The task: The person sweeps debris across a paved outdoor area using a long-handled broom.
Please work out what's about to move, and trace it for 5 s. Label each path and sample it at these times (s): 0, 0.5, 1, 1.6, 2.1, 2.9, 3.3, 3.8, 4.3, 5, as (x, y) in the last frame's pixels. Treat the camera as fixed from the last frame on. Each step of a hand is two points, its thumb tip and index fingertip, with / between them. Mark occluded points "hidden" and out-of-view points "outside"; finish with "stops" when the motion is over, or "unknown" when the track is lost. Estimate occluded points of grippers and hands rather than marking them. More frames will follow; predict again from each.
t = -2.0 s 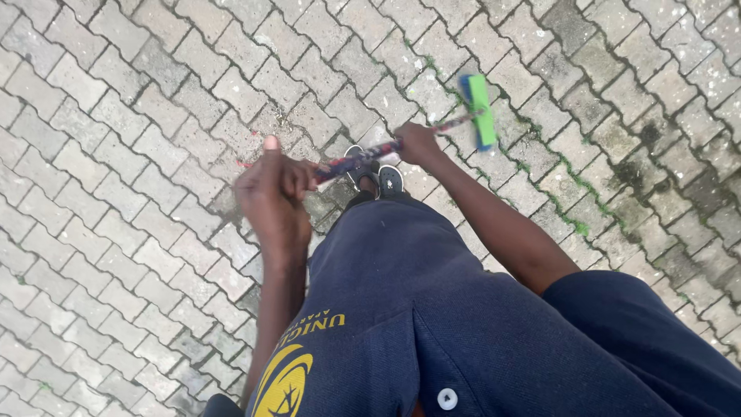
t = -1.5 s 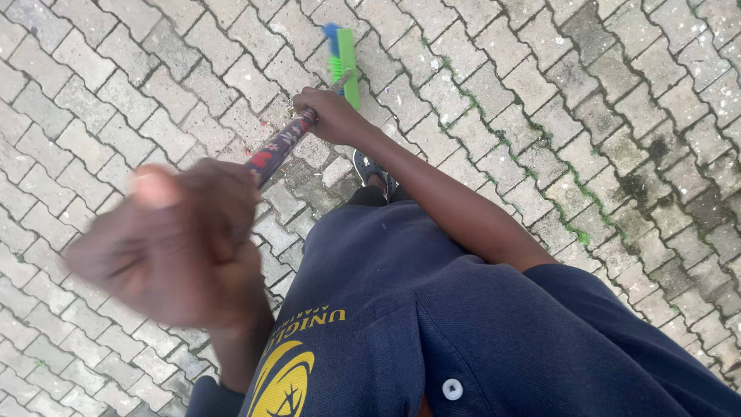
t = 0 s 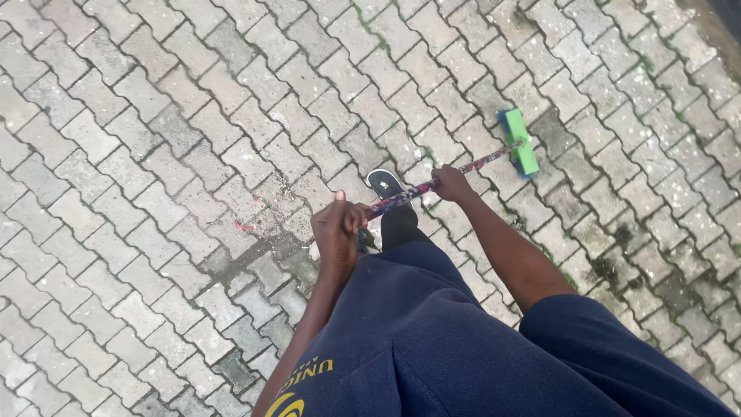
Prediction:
green broom with floral handle: (433, 184) (330, 144) (402, 111) (307, 155) (323, 117) (189, 116) (190, 6) outside (187, 31) (244, 156)
left hand: (340, 194)/(347, 228) (310, 97)/(342, 166) (282, 134)/(321, 172) (232, 157)/(310, 219) (148, 178)/(205, 222) outside/(47, 137) outside outside outside/(73, 25) (200, 251)/(245, 228)
right hand: (426, 185)/(434, 181) (315, 161)/(315, 157) (398, 131)/(405, 124) (300, 187)/(302, 177) (333, 143)/(336, 133) (223, 156)/(224, 148) (247, 86)/(243, 73) (312, 43)/(306, 36) (251, 99)/(246, 89) (273, 164)/(270, 161)

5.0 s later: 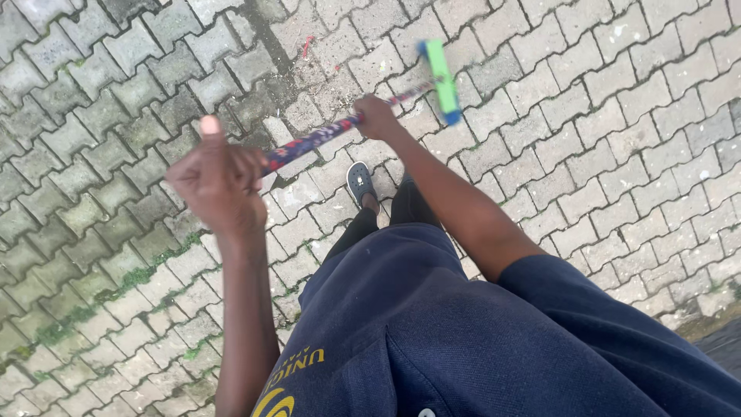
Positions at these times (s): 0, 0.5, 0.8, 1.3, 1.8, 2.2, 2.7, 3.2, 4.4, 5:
green broom with floral handle: (353, 122) (350, 148) (339, 162) (277, 101) (480, 87) outside outside outside (435, 63) (400, 168)
left hand: (211, 131)/(239, 179) (143, 183)/(186, 223) (173, 170)/(203, 209) outside/(91, 208) (403, 7)/(400, 58) outside outside outside (485, 120)/(506, 173) (390, 137)/(406, 150)
right hand: (357, 121)/(360, 118) (356, 147)/(364, 144) (352, 163)/(359, 158) (301, 110)/(309, 98) (475, 104)/(487, 100) (448, 23)/(454, 22) outside outside (386, 90)/(398, 78) (468, 56)/(403, 61)

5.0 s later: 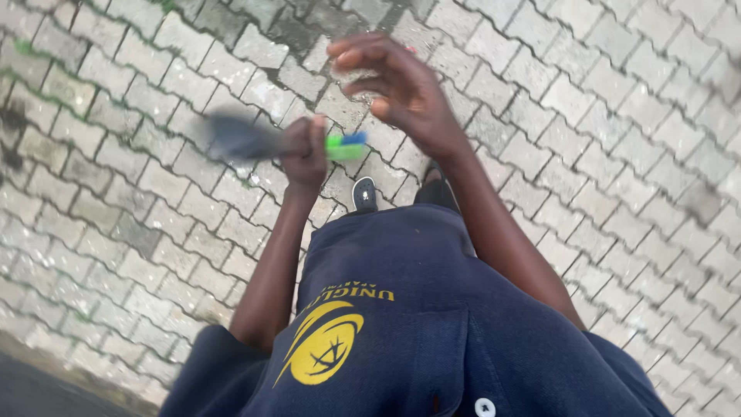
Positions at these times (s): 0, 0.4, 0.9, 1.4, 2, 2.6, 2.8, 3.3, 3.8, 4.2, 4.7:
green broom with floral handle: (299, 141) (397, 124) (506, 41) (517, 44) (573, 33) (516, 93) (563, 59) (531, 5) (398, 16) outside outside
left hand: (320, 118)/(318, 141) (399, 140)/(391, 139) (488, 71)/(492, 73) (499, 75)/(499, 72) (554, 64)/(551, 66) (491, 123)/(491, 122) (534, 91)/(537, 90) (508, 48)/(506, 47) (401, 62)/(393, 60) (504, 15)/(504, 13) (422, 27)/(422, 25)
right hand: (370, 107)/(348, 60) (492, 57)/(493, 89) outside outside outside outside outside outside outside outside outside

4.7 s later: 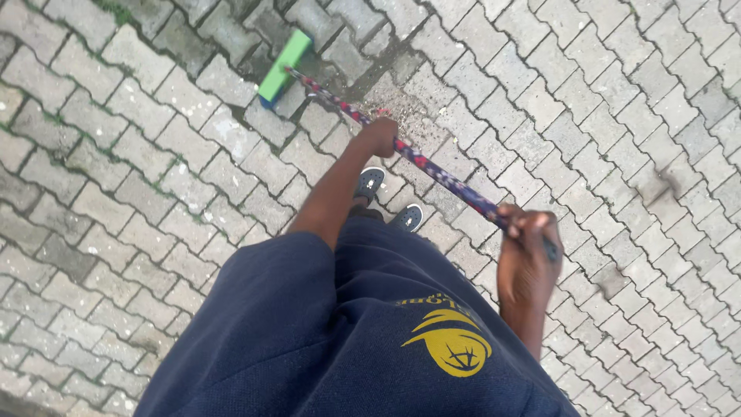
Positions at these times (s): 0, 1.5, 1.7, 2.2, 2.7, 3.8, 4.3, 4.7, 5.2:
green broom with floral handle: (398, 145) (465, 195) (430, 153) (469, 200) (367, 151) (455, 333) (390, 414) outside outside
left hand: (390, 150)/(390, 146) (454, 237)/(455, 228) (426, 194)/(427, 185) (469, 234)/(467, 230) (379, 188)/(375, 177) (457, 332)/(465, 332) outside outside outside
right hand: (539, 216)/(531, 228) (500, 354)/(496, 329) (467, 304)/(462, 283) (556, 354)/(548, 332) (448, 272)/(443, 259) outside outside (310, 392)/(304, 400) (247, 388)/(240, 393)

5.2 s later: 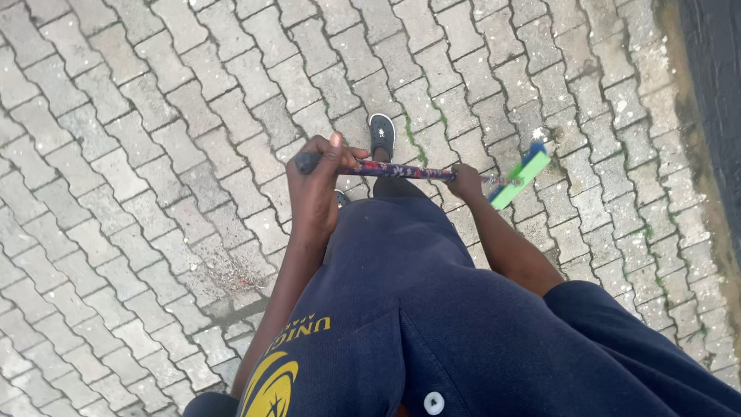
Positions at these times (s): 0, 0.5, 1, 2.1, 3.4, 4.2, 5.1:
green broom with floral handle: (428, 174) (385, 49) outside outside outside outside hidden
left hand: (336, 138)/(342, 160) outside/(303, 12) outside outside outside outside outside
right hand: (437, 177)/(448, 173) (368, 73)/(375, 70) (376, 40)/(383, 33) outside outside outside unknown

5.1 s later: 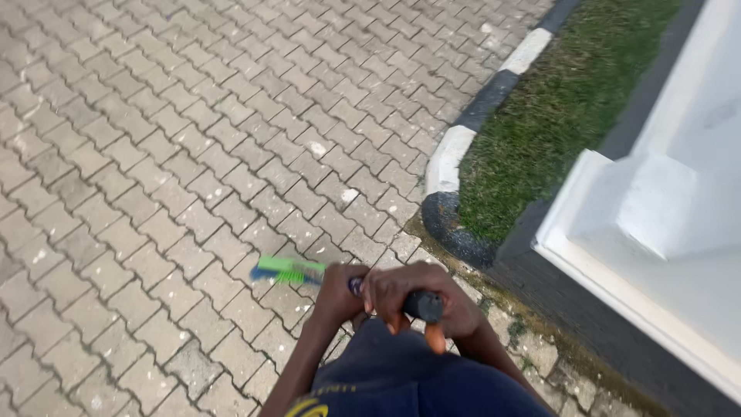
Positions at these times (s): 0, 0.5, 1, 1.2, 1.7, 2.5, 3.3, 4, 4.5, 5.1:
green broom with floral handle: (355, 286) (308, 131) (248, 1) (257, 16) outside outside outside outside outside outside
left hand: (380, 288)/(368, 286) (333, 158)/(328, 158) (280, 52)/(280, 51) (261, 17)/(260, 17) outside outside outside outside outside outside
right hand: (445, 348)/(399, 329) (349, 64)/(357, 93) outside outside outside outside outside outside outside outside

